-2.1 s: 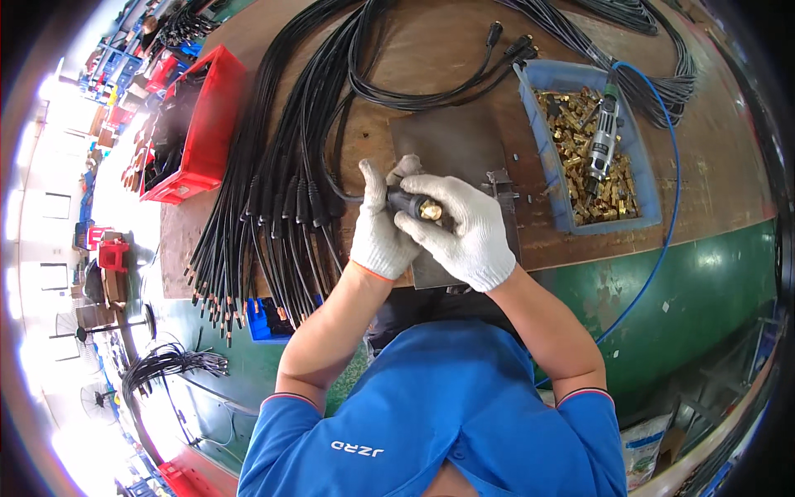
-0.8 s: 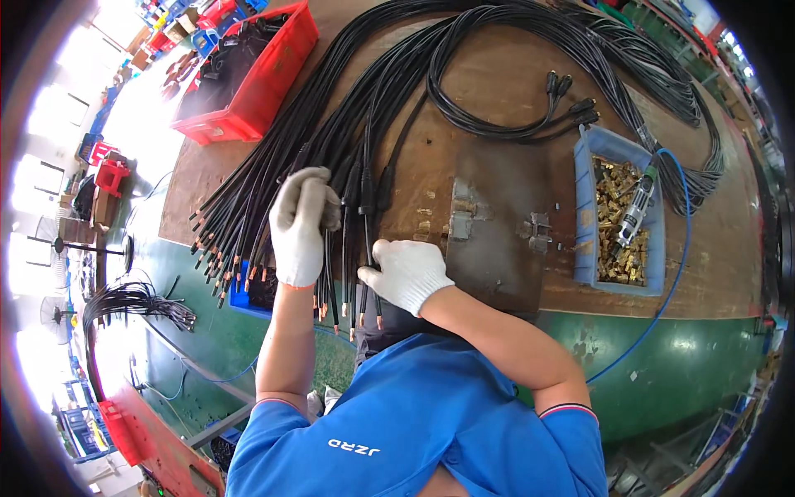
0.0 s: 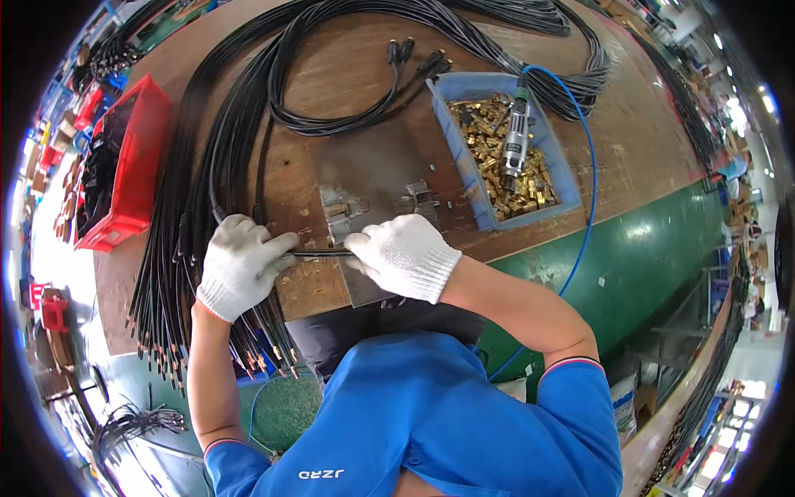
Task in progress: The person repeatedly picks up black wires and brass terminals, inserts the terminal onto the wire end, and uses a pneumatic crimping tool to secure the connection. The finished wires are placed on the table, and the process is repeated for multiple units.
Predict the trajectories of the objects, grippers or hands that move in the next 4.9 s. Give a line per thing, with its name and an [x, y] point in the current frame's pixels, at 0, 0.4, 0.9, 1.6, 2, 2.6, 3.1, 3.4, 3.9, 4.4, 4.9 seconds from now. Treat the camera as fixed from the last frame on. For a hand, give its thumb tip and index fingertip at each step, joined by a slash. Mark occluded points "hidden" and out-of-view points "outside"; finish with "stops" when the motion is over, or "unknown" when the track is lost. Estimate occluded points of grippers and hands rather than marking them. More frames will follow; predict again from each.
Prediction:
pneumatic screwdriver with blue hose: [517, 134] [517, 134] [517, 134] [517, 134] [517, 134] [517, 134] [517, 134] [517, 134] [517, 134] [528, 130] [549, 116]
brass terminal: hidden hidden hidden [389, 188] [373, 200] [369, 203] [349, 209] [341, 207] stops
left hand: [289, 261]/[291, 241] [320, 253]/[325, 237] [327, 234]/[341, 207] [320, 232]/[348, 201] [314, 229]/[343, 192] [318, 231]/[344, 198] [326, 227]/[329, 208] [322, 222]/[322, 206] stops
right hand: [354, 262]/[362, 250] [359, 249]/[370, 243] [492, 127]/[485, 115] [403, 188]/[392, 174] [389, 194]/[371, 188] [379, 197]/[368, 193] [358, 205]/[351, 201] [350, 205]/[347, 196] [346, 207]/[347, 197] [520, 129]/[550, 106] [556, 90]/[540, 77]

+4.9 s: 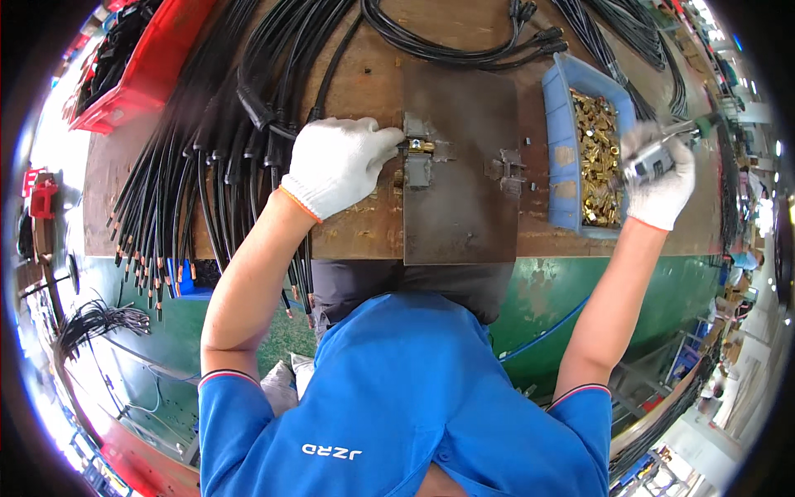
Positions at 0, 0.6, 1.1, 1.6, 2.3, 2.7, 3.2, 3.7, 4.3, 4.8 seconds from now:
pneumatic screwdriver with blue hose: [661, 154] [521, 82] [481, 70] [485, 80] [651, 123] [615, 148] stops
black cable with rubber boot: [255, 107] [254, 108] [254, 107] [255, 108] [245, 111] [259, 118] [266, 120] [266, 115] [336, 127] [390, 159]
brass terminal: [420, 145] [423, 148] [421, 149] [422, 150] [413, 142] [433, 153] [432, 150] [450, 145] [477, 134] [436, 164]
left hand: [390, 150]/[393, 139] [390, 153]/[396, 140] [381, 154]/[384, 147] [385, 149]/[397, 139] [376, 149]/[382, 133] [399, 165]/[399, 148] [399, 167]/[402, 146] [383, 159]/[395, 122] [326, 149]/[339, 101] [382, 183]/[386, 136]
right hand: [674, 135]/[662, 113] [496, 75]/[494, 41] [405, 104]/[420, 74] [406, 107]/[430, 75] [657, 81]/[647, 89] [616, 116]/[634, 119] [441, 147]/[429, 142] [462, 133]/[443, 133] [496, 135]/[475, 121] [462, 179]/[462, 157]

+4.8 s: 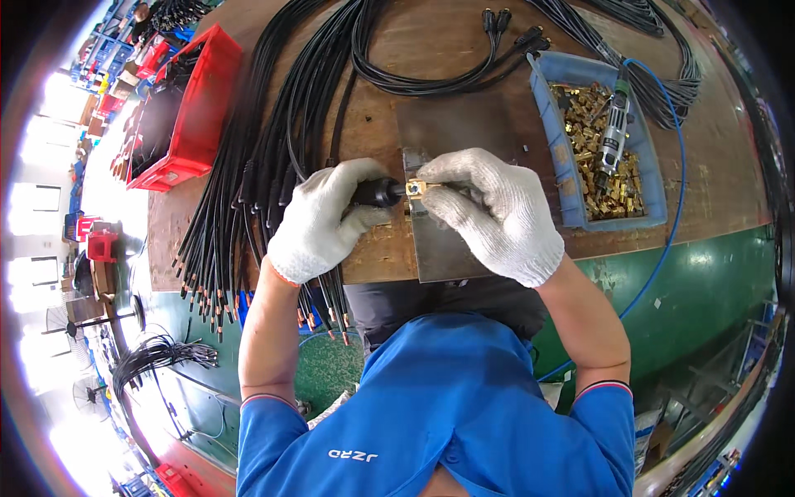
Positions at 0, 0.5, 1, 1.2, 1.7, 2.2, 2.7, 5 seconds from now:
black cable with rubber boot: [376, 193] [393, 199] [406, 197] [412, 162] [389, 100] [408, 108] [392, 107] hidden
brass terminal: [416, 189] [416, 196] [423, 192] [430, 159] [419, 110] hidden hidden hidden
left hand: [382, 213]/[378, 174] [401, 221]/[396, 178] [395, 215]/[411, 155] [399, 190]/[410, 117] [348, 35]/[390, 42] [418, 112]/[440, 100] [400, 90]/[412, 95] [384, 256]/[379, 204]
right hand: [430, 197]/[427, 179] [428, 202]/[428, 189] [429, 194]/[427, 181] [406, 166]/[410, 152] [439, 90]/[428, 87] [412, 84]/[392, 94] [401, 77]/[393, 92] [372, 261]/[371, 244]

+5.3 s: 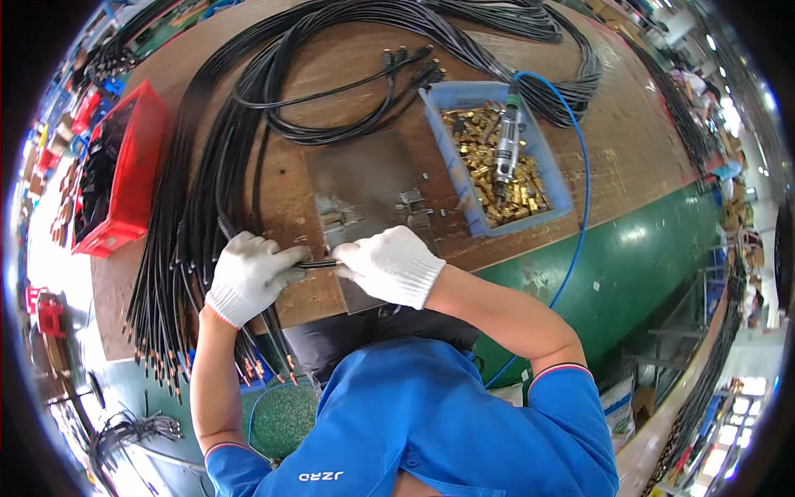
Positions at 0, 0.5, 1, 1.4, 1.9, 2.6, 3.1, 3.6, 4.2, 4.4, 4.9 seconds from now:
brass terminal: hidden hidden hidden [479, 130] [379, 206] [364, 211] [358, 222] [335, 216] [326, 219] [332, 219] [333, 218]
left hand: [293, 274]/[298, 254] [318, 267]/[325, 247] [319, 253]/[323, 234] [325, 252]/[336, 229] [322, 242]/[336, 213] [321, 242]/[340, 207] [326, 244]/[333, 223] [320, 235]/[319, 219] stops
right hand: [339, 272]/[352, 262] [372, 249]/[381, 250] [477, 166]/[458, 141] [484, 132]/[481, 119] [392, 204]/[378, 190] [374, 213]/[362, 196] [362, 229]/[353, 216] [343, 223]/[337, 210] [335, 221]/[331, 213] [339, 213]/[335, 207] [343, 211]/[340, 204]

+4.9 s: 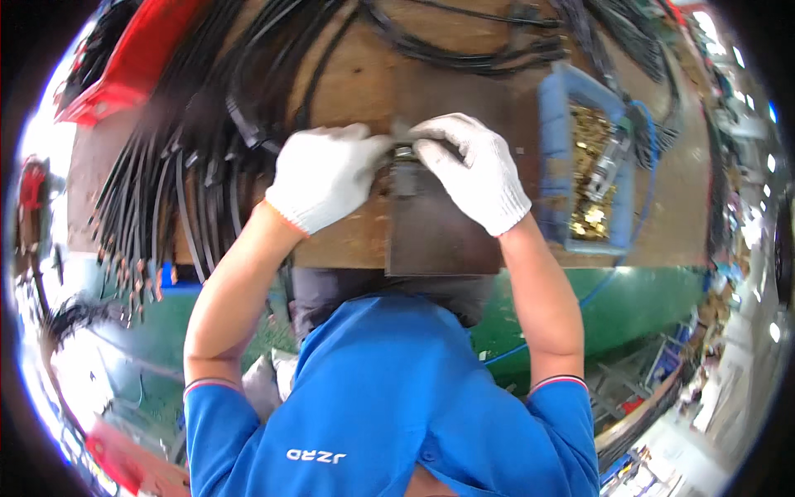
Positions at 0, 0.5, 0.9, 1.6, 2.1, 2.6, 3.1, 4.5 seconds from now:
pneumatic screwdriver with blue hose: [609, 164] [605, 155] [658, 167] [515, 88] [476, 82] [474, 83] [456, 80] [608, 160]
black cable with rubber boot: [245, 124] [246, 119] [246, 120] [244, 120] [243, 119] [244, 120] [245, 118] [267, 122]
brass terminal: [405, 152] [406, 151] [408, 151] [408, 152] [405, 154] [406, 155] [404, 150] [437, 153]
left hand: [378, 160]/[383, 144] [378, 156]/[379, 145] [378, 157]/[381, 145] [379, 158]/[381, 145] [373, 160]/[371, 151] [370, 162]/[372, 154] [374, 152]/[378, 141] [405, 167]/[409, 144]
right hand: [421, 148]/[419, 137] [597, 146]/[617, 136] [698, 151]/[678, 128] [446, 92]/[460, 59] [417, 158]/[410, 108] [388, 120]/[409, 83] [392, 96]/[395, 69] [447, 156]/[435, 144]

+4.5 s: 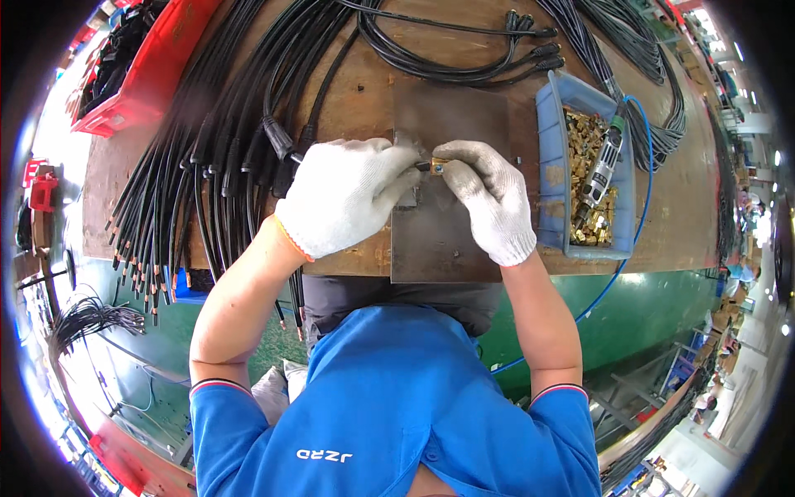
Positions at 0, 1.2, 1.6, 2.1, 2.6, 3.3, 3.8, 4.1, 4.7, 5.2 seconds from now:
black cable with rubber boot: [278, 138] [374, 170] [393, 182] [410, 179] [414, 88] [418, 82] [390, 106] [391, 185] hidden hidden
brass terminal: [437, 166] [439, 174] [421, 186] [431, 175] hidden hidden [420, 113] [410, 197] hidden hidden
left hand: [407, 180]/[410, 158] [369, 191]/[379, 140] [392, 205]/[408, 152] [373, 189]/[420, 137] [396, 55]/[401, 62] [435, 82]/[445, 88] [364, 46]/[397, 78] [340, 118]/[400, 137] [276, 168]/[357, 161] [255, 192]/[260, 183]
right hand: [447, 169]/[436, 157] [458, 192]/[455, 164] [437, 206]/[440, 181] [444, 179]/[448, 165] [461, 80]/[431, 84] [440, 55]/[416, 66] [480, 94]/[477, 86] [379, 212]/[399, 167] [594, 115]/[579, 93] [297, 272]/[301, 261]

